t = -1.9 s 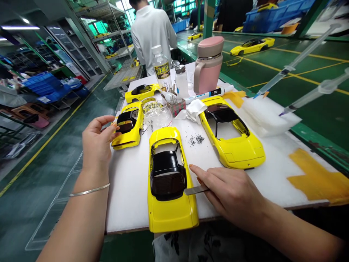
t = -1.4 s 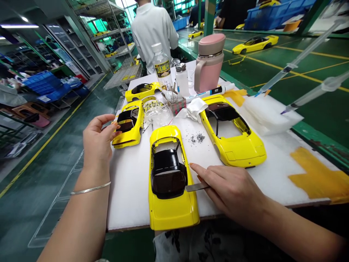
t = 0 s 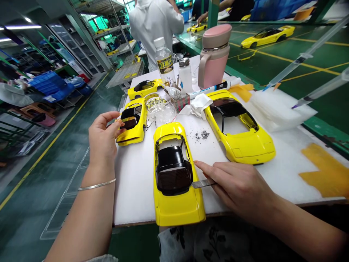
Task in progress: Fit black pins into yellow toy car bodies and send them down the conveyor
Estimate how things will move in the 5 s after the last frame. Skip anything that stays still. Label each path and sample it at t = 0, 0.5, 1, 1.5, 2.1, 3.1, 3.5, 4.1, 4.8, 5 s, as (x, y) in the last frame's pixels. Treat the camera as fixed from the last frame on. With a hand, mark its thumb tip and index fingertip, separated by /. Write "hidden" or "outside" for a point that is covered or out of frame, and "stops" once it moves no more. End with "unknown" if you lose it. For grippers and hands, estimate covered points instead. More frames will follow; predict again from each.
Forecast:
metal tweezers: (204, 183) (204, 184) (204, 184) (206, 180) (204, 180) (199, 184) (201, 183) (211, 179) (199, 89) (210, 50)
white wiping cloth: (198, 106) (198, 106) (198, 106) (198, 106) (198, 106) (198, 106) (198, 106) (198, 106) (198, 104) (204, 78)
left hand: (124, 122)/(119, 115) (125, 123)/(119, 115) (125, 122)/(119, 115) (125, 123)/(119, 115) (126, 123)/(121, 116) (126, 122)/(121, 116) (125, 121)/(119, 116) (121, 121)/(116, 116) (118, 120)/(114, 115) (117, 118)/(116, 115)
right hand: (210, 172)/(195, 163) (211, 172)/(196, 164) (210, 172)/(195, 163) (213, 169)/(195, 162) (213, 176)/(195, 162) (211, 180)/(192, 163) (213, 180)/(192, 163) (215, 178)/(198, 169) (197, 96)/(204, 95) (201, 51)/(203, 61)

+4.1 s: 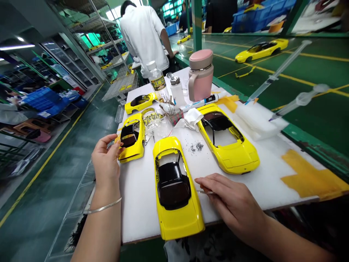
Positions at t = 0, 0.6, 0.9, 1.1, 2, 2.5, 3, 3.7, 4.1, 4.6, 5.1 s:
metal tweezers: (206, 191) (190, 106) (196, 74) (186, 50) (177, 65) (211, 177) (208, 195) (211, 200) (212, 203) (212, 206) (202, 76)
white wiping cloth: (191, 118) (191, 118) (194, 97) (194, 87) (185, 79) (202, 177) (198, 189) (199, 187) (199, 190) (200, 193) (198, 107)
right hand: (210, 190)/(194, 183) (189, 112)/(195, 111) (189, 75)/(191, 82) (174, 59)/(178, 60) (175, 72)/(175, 72) (201, 181)/(187, 174) (211, 193)/(188, 176) (213, 195)/(189, 176) (215, 197)/(188, 180) (215, 198)/(188, 182) (193, 81)/(187, 78)

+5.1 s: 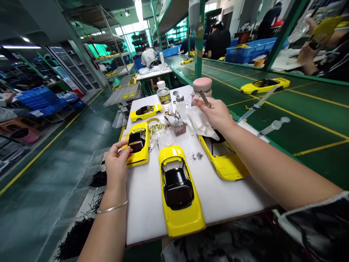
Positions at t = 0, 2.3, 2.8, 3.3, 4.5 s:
metal tweezers: (205, 100) hidden hidden (299, 198) (311, 134)
yellow toy car body: hidden hidden outside (269, 221) (186, 190)

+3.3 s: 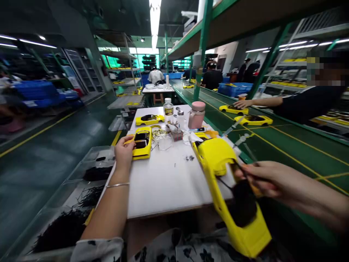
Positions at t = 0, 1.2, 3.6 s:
metal tweezers: (248, 177) (262, 147) (254, 133)
yellow toy car body: (233, 195) (180, 178) (179, 178)
syringe with purple tip: (242, 139) (242, 139) (260, 124)
left hand: (135, 142)/(134, 138) (181, 185)/(192, 172) (179, 209)/(179, 174)
right hand: (239, 169)/(243, 179) (239, 143)/(244, 136) (251, 123)/(250, 124)

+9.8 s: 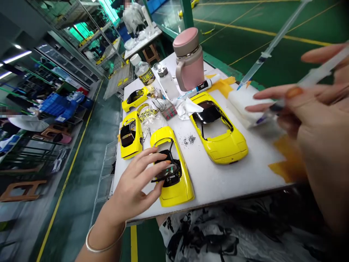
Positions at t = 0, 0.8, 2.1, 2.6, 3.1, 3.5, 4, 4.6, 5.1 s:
metal tweezers: hidden (191, 194) (184, 184) (196, 174) (184, 175) (211, 131) (215, 133) (223, 127) (286, 58)
syringe with purple tip: (308, 82) (173, 198) (184, 188) (191, 180) (183, 183) (203, 146) (200, 148) (211, 141) (263, 91)
left hand: (158, 178)/(168, 164) (121, 163)/(134, 161) (111, 166)/(130, 167) (113, 165)/(130, 166) (114, 165)/(130, 166) (117, 164)/(129, 167) (119, 162)/(130, 165) (118, 161)/(129, 165) (118, 162)/(127, 164)
right hand: (266, 102)/(279, 77) (176, 185)/(179, 208) (177, 177)/(181, 183) (186, 166)/(188, 172) (174, 172)/(175, 181) (196, 128)/(197, 148) (198, 134)/(198, 148) (213, 121)/(221, 134) (262, 49)/(260, 72)

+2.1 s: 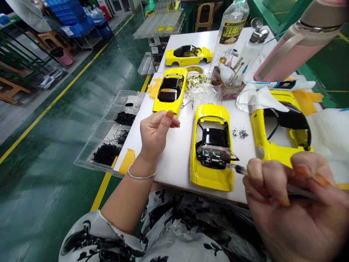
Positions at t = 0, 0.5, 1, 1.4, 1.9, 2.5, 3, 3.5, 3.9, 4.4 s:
metal tweezers: (322, 186) outside outside outside outside outside outside outside (304, 139) (299, 139)
syringe with purple tip: (275, 183) (294, 181) (292, 180) outside (320, 151) (322, 149) outside outside stops
left hand: (173, 110)/(179, 125) (172, 110)/(177, 124) (172, 111)/(178, 124) (174, 112)/(178, 124) (176, 112)/(178, 122) (174, 110)/(176, 122) (174, 111)/(174, 120) (171, 110)/(174, 121) (169, 110)/(172, 122) (187, 102)/(184, 107)
right hand: (302, 171)/(296, 179) (334, 165)/(321, 172) (313, 163)/(293, 174) outside (345, 134)/(332, 150) outside outside outside (267, 135)/(263, 133) (265, 133)/(257, 131)

